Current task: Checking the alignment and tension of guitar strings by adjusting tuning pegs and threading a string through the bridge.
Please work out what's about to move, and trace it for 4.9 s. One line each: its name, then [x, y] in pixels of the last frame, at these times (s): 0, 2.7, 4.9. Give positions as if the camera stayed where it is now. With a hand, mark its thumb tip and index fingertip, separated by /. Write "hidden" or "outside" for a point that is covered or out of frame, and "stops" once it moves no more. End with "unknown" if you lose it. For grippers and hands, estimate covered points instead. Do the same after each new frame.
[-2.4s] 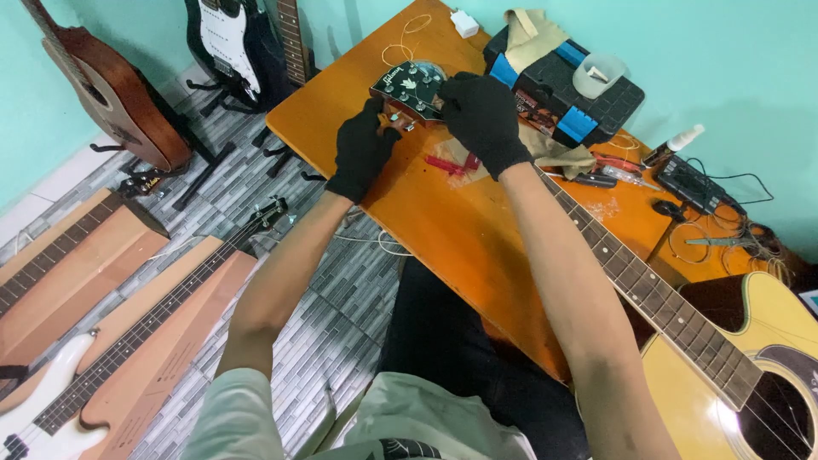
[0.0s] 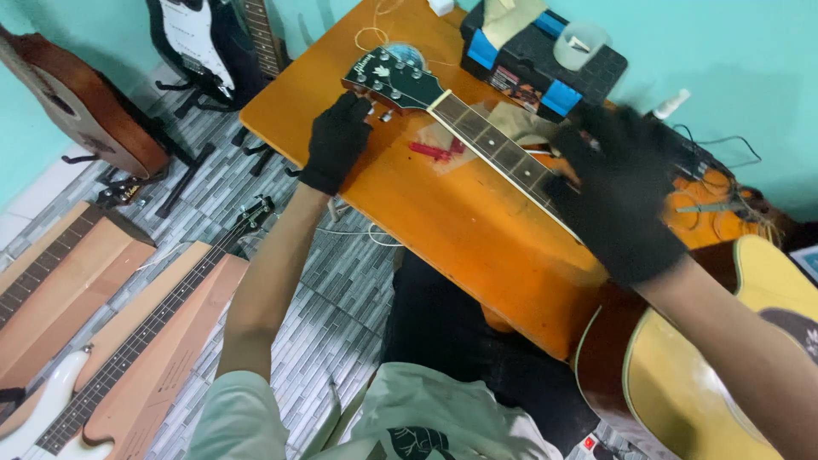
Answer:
left hand: [367, 115]/[368, 100] [363, 103]/[365, 133] [372, 109]/[365, 119]
right hand: [551, 162]/[555, 137] [655, 191]/[704, 137] unknown

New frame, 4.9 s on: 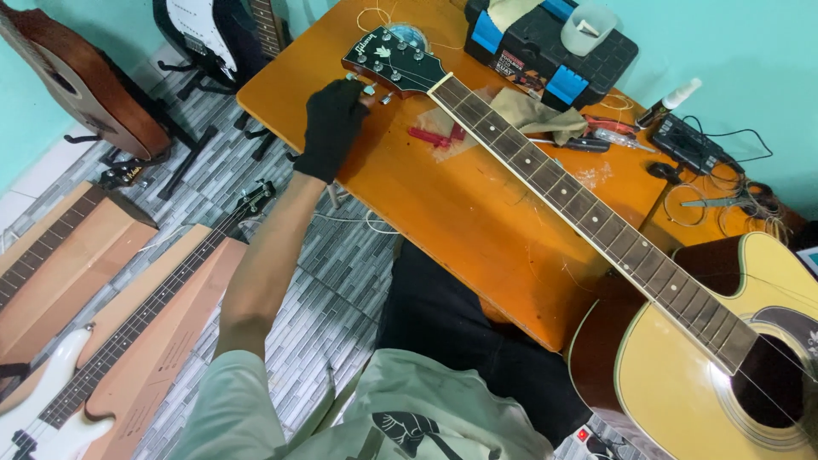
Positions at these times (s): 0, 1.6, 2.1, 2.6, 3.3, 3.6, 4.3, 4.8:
thin steel guitar string: [639, 256] [639, 256] [639, 256] [639, 256] [629, 247] [641, 258] [686, 281] [688, 279]
left hand: [370, 95]/[362, 105] [375, 62]/[378, 66] [387, 62]/[382, 63] [369, 94]/[361, 96] [365, 95]/[359, 92] [375, 103]/[369, 100] [376, 101]/[369, 99] [381, 102]/[369, 88]

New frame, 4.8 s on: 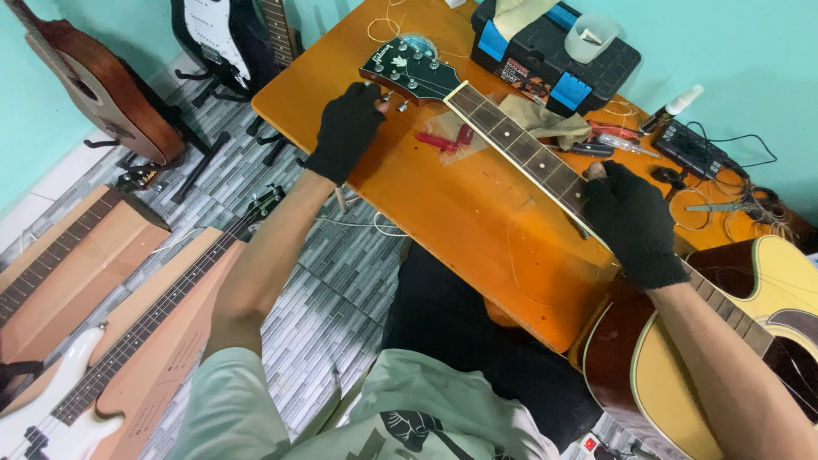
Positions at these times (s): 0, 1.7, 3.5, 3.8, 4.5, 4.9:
thin steel guitar string: [690, 277] [690, 284] hidden [653, 260] [646, 258] [648, 252]
left hand: [389, 106]/[378, 92] [380, 89]/[384, 107] [381, 91]/[377, 111] stops

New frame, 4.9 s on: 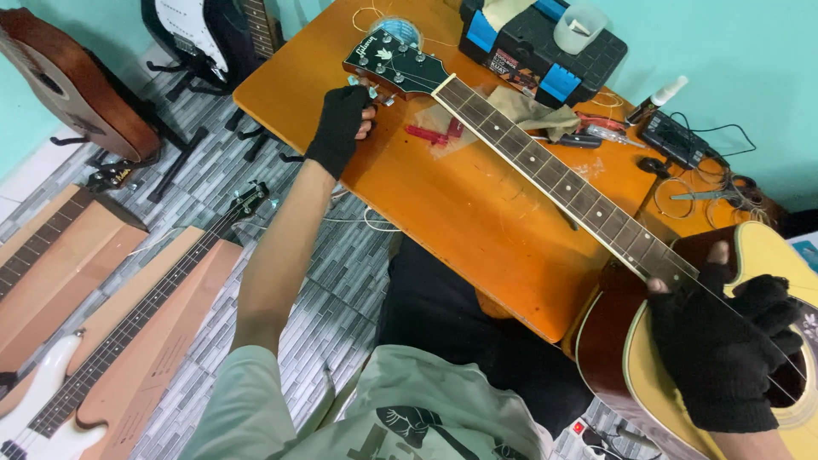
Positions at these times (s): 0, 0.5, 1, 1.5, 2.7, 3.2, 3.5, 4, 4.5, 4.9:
thin steel guitar string: [645, 241] [663, 249] [668, 244] [671, 255] [664, 244] [666, 244] [672, 240] [669, 255] [686, 249] [652, 255]
left hand: [369, 79]/[362, 103] [369, 81]/[358, 117] [700, 247]/[762, 242] [777, 164]/[752, 175] [698, 184]/[624, 214] [699, 192]/[620, 194] [700, 191]/[628, 189] [716, 188]/[647, 217] [686, 200]/[642, 204] [369, 97]/[359, 97]
right hand: [649, 289]/[723, 244] [658, 283]/[733, 242] [665, 290]/[738, 249] [661, 291]/[733, 253] [682, 337]/[711, 297] [688, 368]/[712, 320] [759, 329]/[748, 294] [590, 221]/[648, 178] [677, 211]/[684, 215] [673, 226]/[710, 221]

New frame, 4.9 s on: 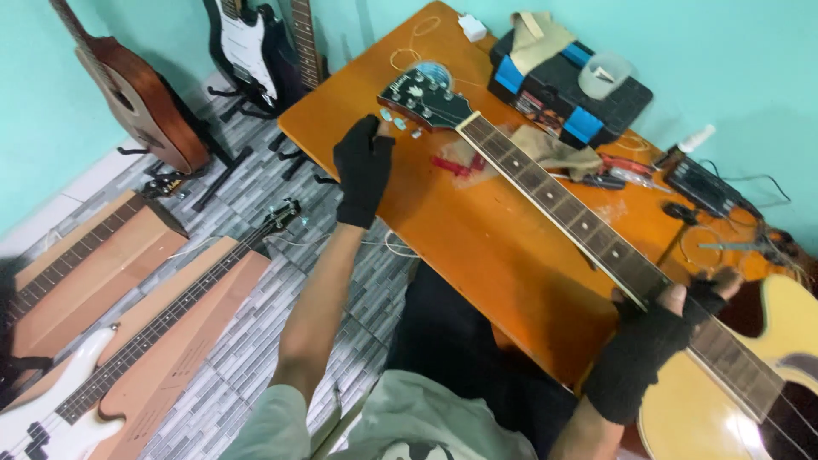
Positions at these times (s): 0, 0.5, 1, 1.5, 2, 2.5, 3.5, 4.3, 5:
thin steel guitar string: [665, 293] [654, 271] [645, 257] [653, 269] [662, 297] [663, 289] [665, 298] stops
left hand: [397, 124]/[388, 123] [400, 131]/[394, 125] [394, 114]/[403, 134] [396, 123]/[389, 124] [410, 124]/[394, 130] [407, 121]/[393, 137] [409, 120]/[398, 132] [407, 121]/[408, 137] [402, 116]/[405, 135]
right hand: [686, 265]/[726, 263] [671, 285]/[713, 269] [666, 285]/[713, 262] [661, 285]/[712, 265] [495, 158]/[573, 143] [617, 246]/[676, 239] [451, 143]/[503, 126] [482, 161]/[543, 150] [570, 235]/[622, 218]

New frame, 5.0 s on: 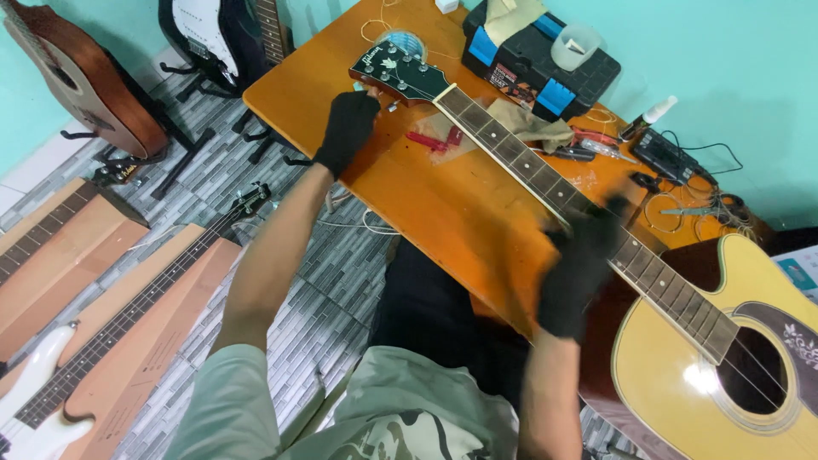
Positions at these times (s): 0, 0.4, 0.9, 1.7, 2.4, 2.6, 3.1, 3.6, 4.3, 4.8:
left hand: [376, 92]/[379, 113] [381, 95]/[372, 120] [373, 93]/[381, 113] [380, 102]/[368, 104] [382, 103]/[368, 88] [377, 100]/[367, 92] [375, 100]/[366, 109] [378, 94]/[375, 110] stops
right hand: [547, 206]/[595, 187] [552, 190]/[599, 184] [474, 146]/[532, 118] [599, 224]/[633, 215] [562, 225]/[614, 212] [569, 229]/[608, 222] [413, 122]/[442, 106] [413, 109]/[461, 72] [493, 194]/[514, 161] [501, 189]/[494, 178]

